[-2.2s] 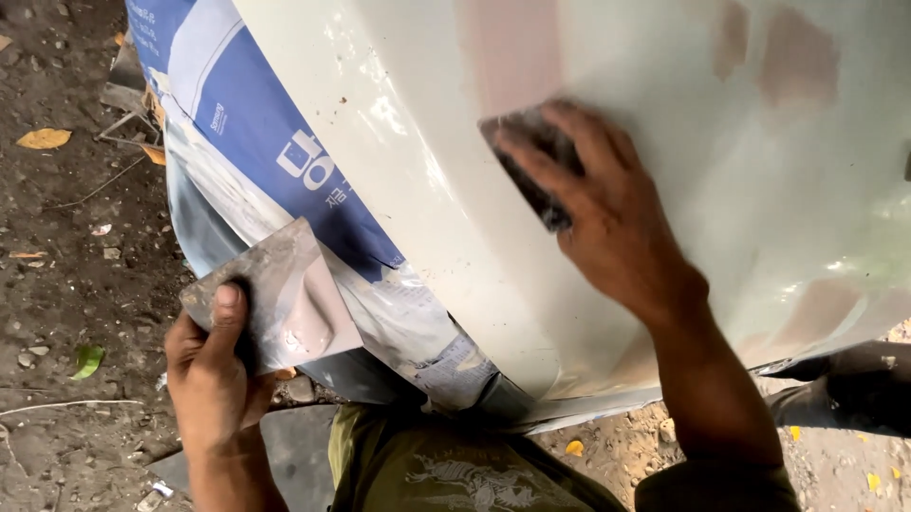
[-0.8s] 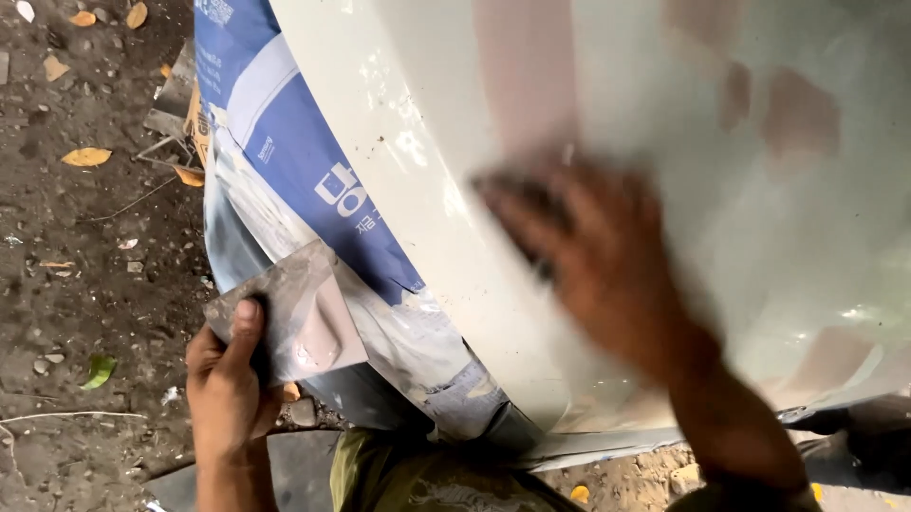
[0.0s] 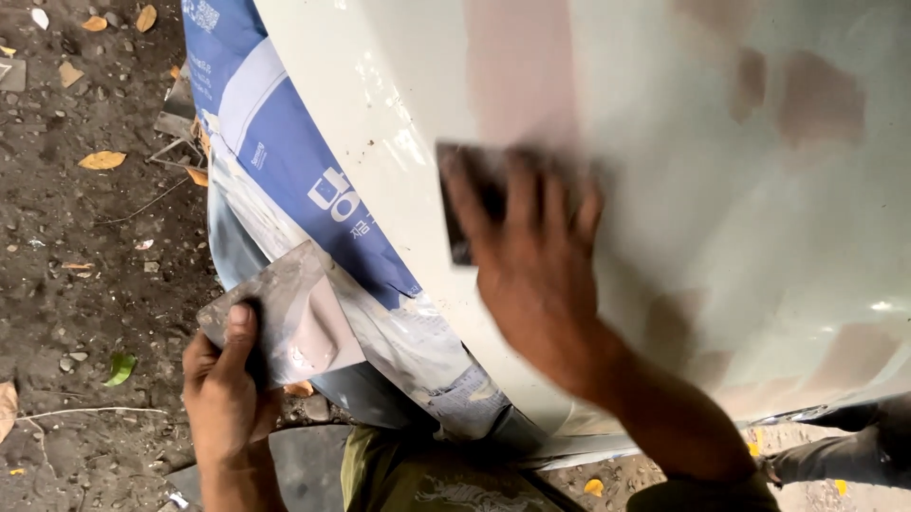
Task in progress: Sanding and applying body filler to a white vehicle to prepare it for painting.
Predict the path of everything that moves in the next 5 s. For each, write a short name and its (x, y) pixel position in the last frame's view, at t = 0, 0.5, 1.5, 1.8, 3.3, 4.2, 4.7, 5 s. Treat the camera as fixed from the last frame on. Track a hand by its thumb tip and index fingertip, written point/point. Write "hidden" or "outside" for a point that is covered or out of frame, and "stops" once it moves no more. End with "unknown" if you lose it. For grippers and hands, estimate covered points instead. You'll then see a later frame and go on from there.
metal scraper plate with pink filler: (283, 314) (280, 319) (401, 313) (417, 322) (652, 424) (728, 446) (698, 437) (676, 400)
dark rectangular filler spreader: (487, 199) (509, 240) (552, 320) (586, 210) (695, 435) outside (818, 502) (797, 472)
left hand: (238, 309)/(258, 307) (230, 320)/(248, 335) (349, 309)/(370, 299) (362, 305)/(392, 301) (651, 425)/(646, 388) (734, 431)/(726, 431) (707, 398)/(688, 397) (689, 360)/(669, 373)

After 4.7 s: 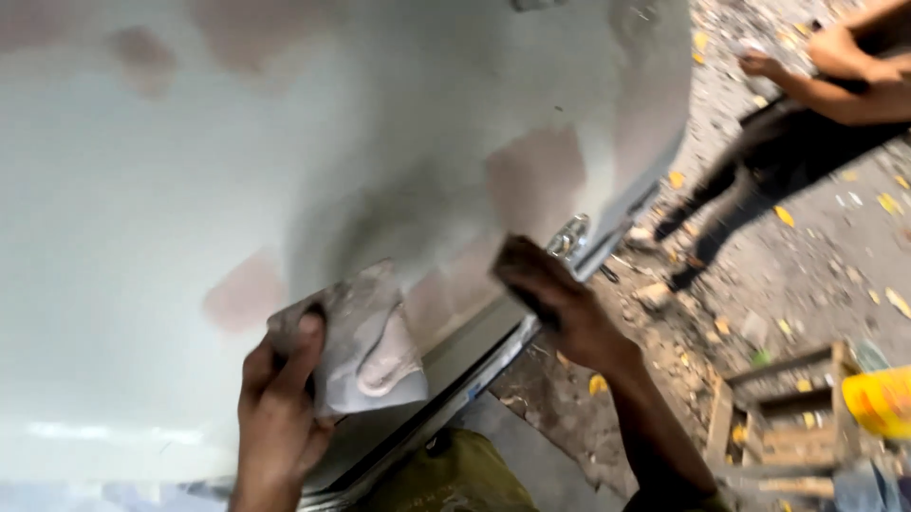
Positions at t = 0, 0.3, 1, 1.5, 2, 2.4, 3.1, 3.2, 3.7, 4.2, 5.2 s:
metal scraper plate with pink filler: (350, 338) (308, 326) (154, 305) (72, 123) (52, 136) (120, 144) (96, 141) (97, 139) (79, 136) (144, 128) (82, 128)
dark rectangular filler spreader: (532, 282) (452, 290) (378, 218) outside (323, 6) (301, 100) outside outside (361, 30) (234, 170) outside
left hand: (305, 309)/(325, 311) (268, 291)/(293, 306) (94, 283)/(139, 273) outside/(41, 91) outside/(35, 104) (40, 100)/(92, 111) (31, 100)/(87, 117) (34, 100)/(88, 118) (15, 98)/(71, 112) (93, 97)/(142, 119) (29, 98)/(82, 127)
right hand: (512, 311)/(491, 283) (459, 298)/(425, 281) (400, 228)/(328, 244) outside (361, 24)/outside (343, 105)/(258, 94) outside outside (394, 38)/(334, 9) (279, 163)/(201, 184) outside

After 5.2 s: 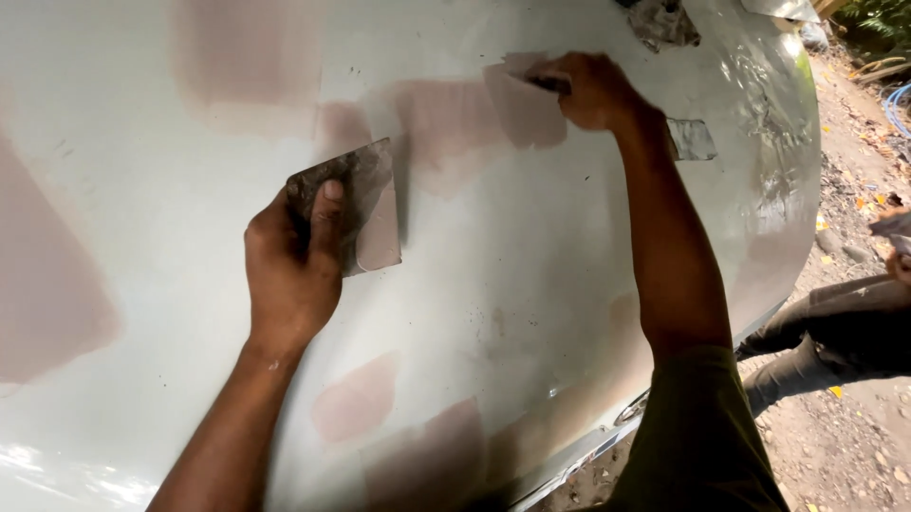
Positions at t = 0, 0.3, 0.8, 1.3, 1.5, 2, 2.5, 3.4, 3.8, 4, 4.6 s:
metal scraper plate with pink filler: (350, 210) (348, 209) (381, 198) (515, 215) (545, 208) (491, 236) (454, 245) (327, 157) (384, 178) (406, 196) (362, 174)
dark rectangular filler spreader: (542, 81) (564, 165) (490, 225) (526, 267) (549, 264) (599, 235) (554, 247) (529, 136) (535, 197) (504, 198) (524, 99)
left hand: (332, 183)/(343, 206) (337, 186)/(348, 200) (352, 176)/(383, 180) (517, 216)/(516, 173) (528, 211)/(523, 165) (465, 191)/(478, 204) (438, 199)/(448, 210) (307, 130)/(323, 147) (356, 146)/(377, 171) (366, 160)/(394, 173) (356, 157)/(368, 149)
right hand: (580, 96)/(534, 73) (592, 180)/(555, 142) (488, 259)/(457, 238) (524, 291)/(500, 266) (542, 292)/(520, 268) (582, 267)/(580, 242) (580, 250)/(528, 253) (563, 151)/(516, 119) (556, 207)/(509, 174) (516, 230)/(487, 207) (554, 112)/(493, 94)

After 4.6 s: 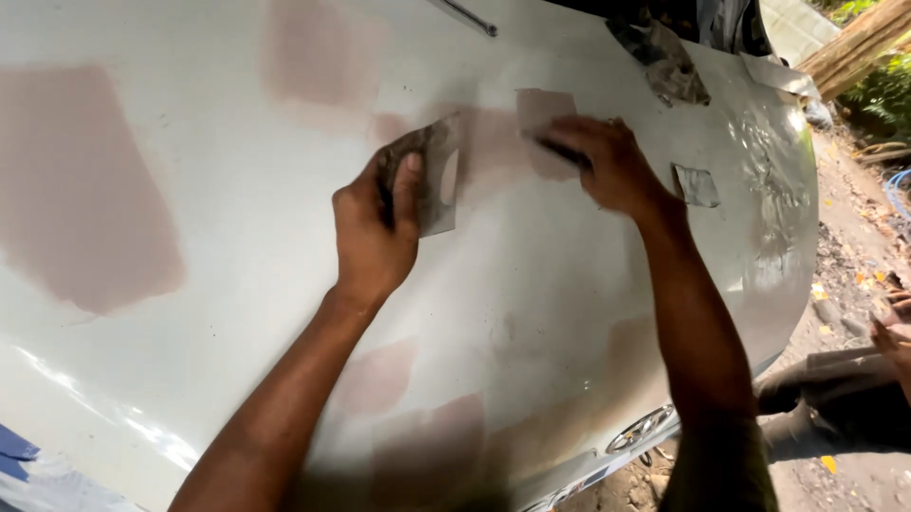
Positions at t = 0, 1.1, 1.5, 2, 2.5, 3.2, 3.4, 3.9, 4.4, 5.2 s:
metal scraper plate with pink filler: (423, 178) (425, 176) (423, 173) (418, 191) (462, 195) (412, 171) (417, 175) (464, 206) (468, 198) (449, 181)
dark rectangular filler spreader: (559, 146) (581, 115) (569, 109) (576, 214) (552, 211) (534, 131) (540, 184) (538, 233) (502, 248) (581, 107)
left hand: (423, 162)/(430, 160) (418, 163)/(420, 147) (417, 163)/(418, 145) (415, 173)/(416, 160) (434, 165)/(457, 180) (401, 161)/(405, 146) (407, 164)/(412, 150) (438, 167)/(455, 191) (463, 197)/(468, 170) (436, 191)/(436, 157)
right hand: (584, 162)/(534, 138) (604, 134)/(564, 105) (600, 129)/(557, 98) (606, 230)/(562, 191) (564, 229)/(532, 192) (567, 152)/(525, 118) (571, 203)/(525, 164) (537, 264)/(514, 235) (517, 258)/(483, 237) (615, 125)/(582, 104)

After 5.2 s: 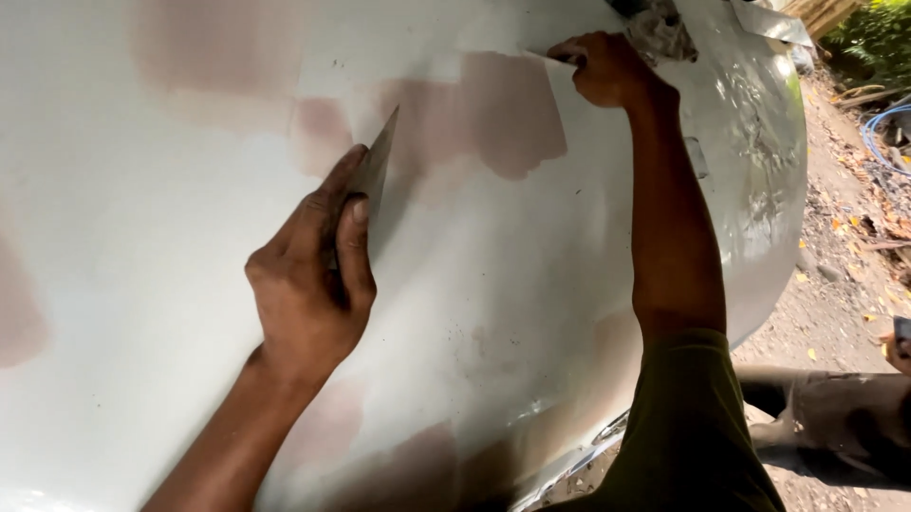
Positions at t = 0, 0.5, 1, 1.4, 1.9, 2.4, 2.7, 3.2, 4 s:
metal scraper plate with pink filler: (370, 185) (363, 182) (363, 181) (356, 191) (417, 246) (419, 275) (268, 369) (173, 440) (256, 229)
dark rectangular filler spreader: (555, 58) (590, 175) (569, 59) (591, 179) (524, 253) (457, 328) (457, 411) (411, 455) (555, 72)
left hand: (353, 200)/(351, 155) (345, 193)/(340, 151) (350, 201)/(348, 152) (343, 195)/(339, 148) (366, 206)/(393, 231) (412, 296)/(427, 236) (248, 388)/(285, 314) (101, 413)/(185, 374) (239, 270)/(228, 205)
right hand: (594, 80)/(557, 54) (600, 171)/(565, 140) (602, 85)/(565, 53) (603, 188)/(571, 159) (521, 288)/(487, 264) (437, 334)/(422, 336) (423, 417)/(385, 412) (384, 471)/(336, 439) (562, 86)/(553, 63)

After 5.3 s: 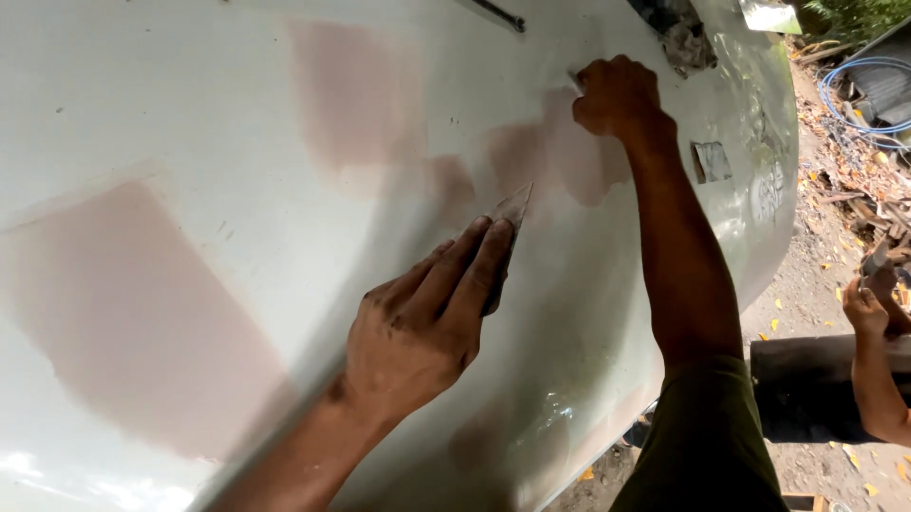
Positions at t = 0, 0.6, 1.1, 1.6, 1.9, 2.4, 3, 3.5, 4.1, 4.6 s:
metal scraper plate with pink filler: (505, 235) (506, 223) (505, 223) (503, 226) (505, 227) (504, 226) (516, 222) (580, 228) (467, 246) (507, 302)
dark rectangular filler spreader: (576, 81) (610, 180) (629, 79) (582, 144) (621, 212) (656, 105) (652, 142) (620, 201) (541, 332) (584, 302)
left hand: (489, 269)/(498, 220) (487, 270)/(500, 221) (483, 268)/(496, 219) (487, 269)/(500, 220) (488, 273)/(501, 225) (482, 276)/(494, 231) (488, 273)/(501, 230) (546, 283)/(565, 238) (442, 221)/(462, 215) (477, 287)/(498, 253)
right hand: (591, 106)/(598, 94) (637, 192)/(599, 161) (644, 103)/(635, 87) (603, 156)/(568, 131) (648, 236)/(608, 212) (676, 125)/(652, 92) (672, 159)/(655, 136) (627, 225)/(624, 208) (526, 361)/(513, 340) (565, 338)/(548, 299)

